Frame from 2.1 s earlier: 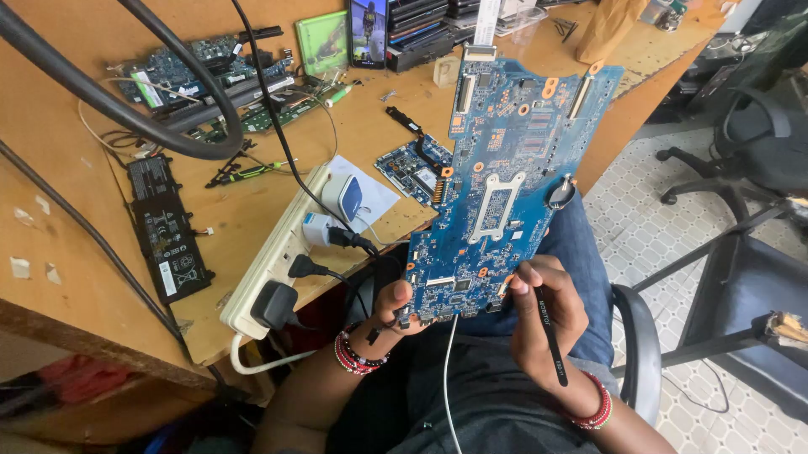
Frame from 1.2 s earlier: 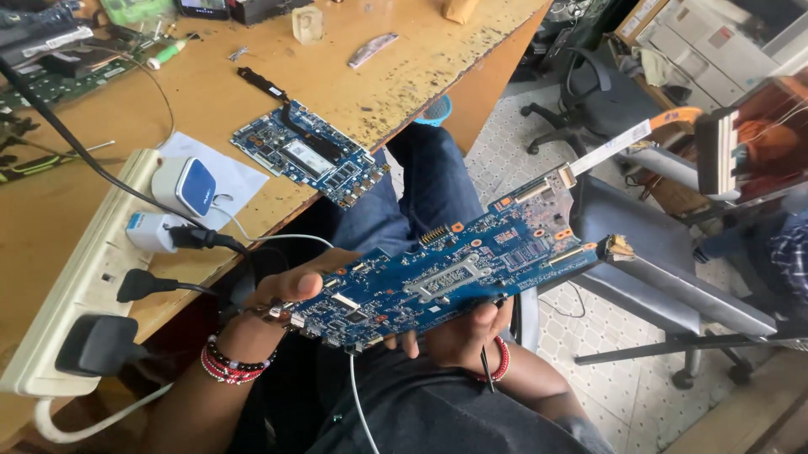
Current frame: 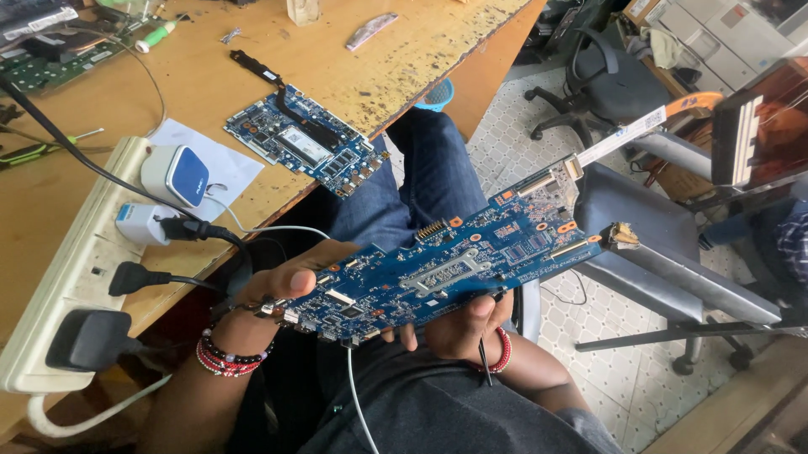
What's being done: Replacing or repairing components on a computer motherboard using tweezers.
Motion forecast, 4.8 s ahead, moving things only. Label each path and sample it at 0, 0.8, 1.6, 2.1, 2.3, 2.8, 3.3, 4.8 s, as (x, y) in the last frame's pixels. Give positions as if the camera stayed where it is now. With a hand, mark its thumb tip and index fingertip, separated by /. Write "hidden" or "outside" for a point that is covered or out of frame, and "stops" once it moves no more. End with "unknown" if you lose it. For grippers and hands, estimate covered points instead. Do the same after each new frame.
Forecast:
large blue laptop motherboard: (444, 267) (447, 227) (456, 197) (451, 195) (428, 175) (408, 156) (405, 158) (337, 185)
black tweezers: (484, 352) (504, 313) (532, 285) (514, 288) (499, 279) (460, 302) (431, 329) (422, 333)
left hand: (298, 281)/(387, 276) (297, 200)/(389, 208) (345, 280)/(392, 236) (364, 240)/(420, 243) (352, 228)/(407, 205) (350, 230)/(398, 223) (350, 240)/(402, 235) (370, 305)/(372, 223)
right hand: (503, 298)/(432, 271) (498, 265)/(456, 226) (519, 218)/(486, 199) (510, 232)/(486, 219) (496, 235)/(489, 209) (429, 282)/(459, 278) (394, 316)/(416, 307) (381, 303)/(404, 305)

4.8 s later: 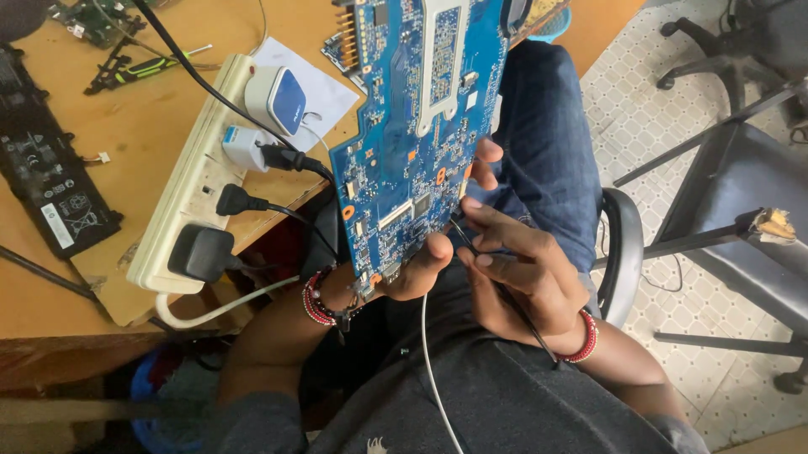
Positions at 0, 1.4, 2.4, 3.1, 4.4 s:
large blue laptop motherboard: (432, 95) (429, 83) (432, 78) (428, 76) (436, 79)
left hand: (453, 254)/(466, 151) (450, 245)/(470, 151) stops

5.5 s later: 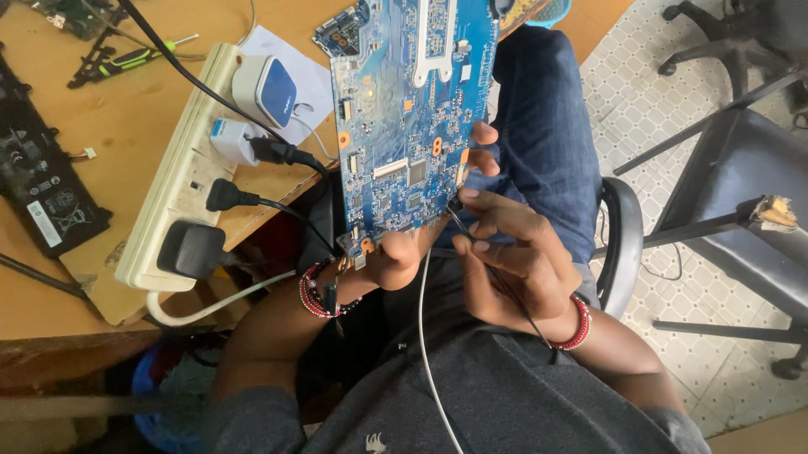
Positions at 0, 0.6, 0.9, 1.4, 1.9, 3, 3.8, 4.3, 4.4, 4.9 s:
large blue laptop motherboard: (424, 58) (428, 63) (430, 64) (433, 65) (441, 74) (509, 71) (503, 71) (501, 72) (502, 74) (488, 67)
black tweezers: (505, 280) (504, 281) (504, 281) (505, 280) (505, 280) (507, 301) (501, 297) stops
left hand: (391, 254)/(465, 124) (405, 268)/(462, 127) (411, 261)/(464, 126) (415, 267)/(462, 124) (419, 270)/(457, 128) (410, 167)/(487, 160) (402, 172)/(485, 171) (403, 174)/(487, 176) (403, 173)/(487, 175) (428, 180)/(482, 178)
right hand: (454, 236)/(487, 247) (459, 237)/(488, 244) (458, 238)/(490, 248) (460, 233)/(490, 245) (459, 236)/(487, 245) (465, 276)/(492, 277) (458, 261)/(483, 272) (467, 259)/(489, 268) stops

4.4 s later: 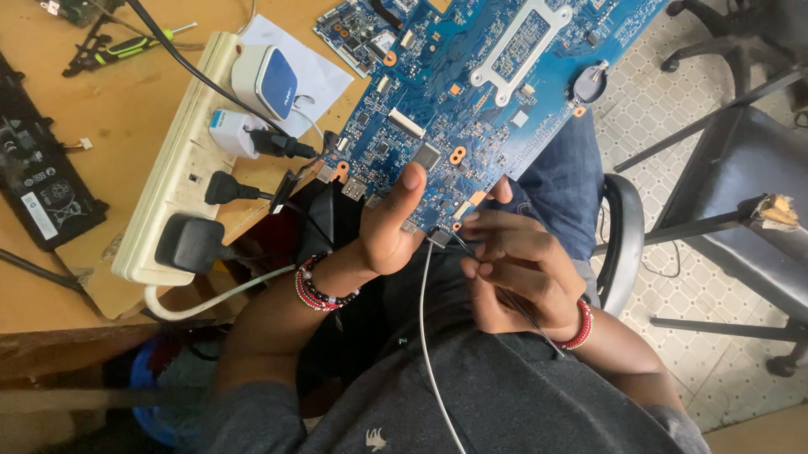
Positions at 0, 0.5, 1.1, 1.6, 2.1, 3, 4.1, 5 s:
large blue laptop motherboard: (506, 66) (492, 58) (492, 59) (490, 58) (492, 58) (496, 62) stops
left hand: (404, 167)/(489, 170) (429, 175)/(483, 173) (426, 175)/(482, 171) (424, 173)/(482, 167) (425, 174)/(483, 167) (429, 178)/(484, 182) stops

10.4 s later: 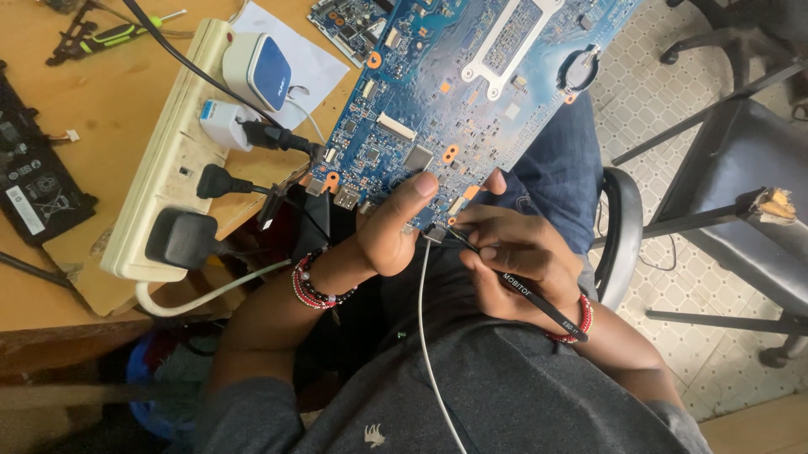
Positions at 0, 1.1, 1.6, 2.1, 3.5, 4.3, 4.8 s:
large blue laptop motherboard: (500, 58) (519, 73) (518, 71) (501, 61) (508, 67) (526, 79) (535, 84)
black tweezers: (518, 284) (524, 275) (529, 273) (523, 289) (533, 284) (537, 275) (540, 272)
left hand: (428, 178)/(486, 165) (429, 177)/(488, 182) (432, 186)/(481, 180) (433, 183)/(488, 180) (440, 187)/(488, 187) (441, 194)/(493, 183) (439, 194)/(478, 192)
right hand: (465, 252)/(494, 251) (464, 255)/(488, 252) (471, 255)/(492, 252) (471, 257)/(498, 255) (482, 256)/(507, 253) stops

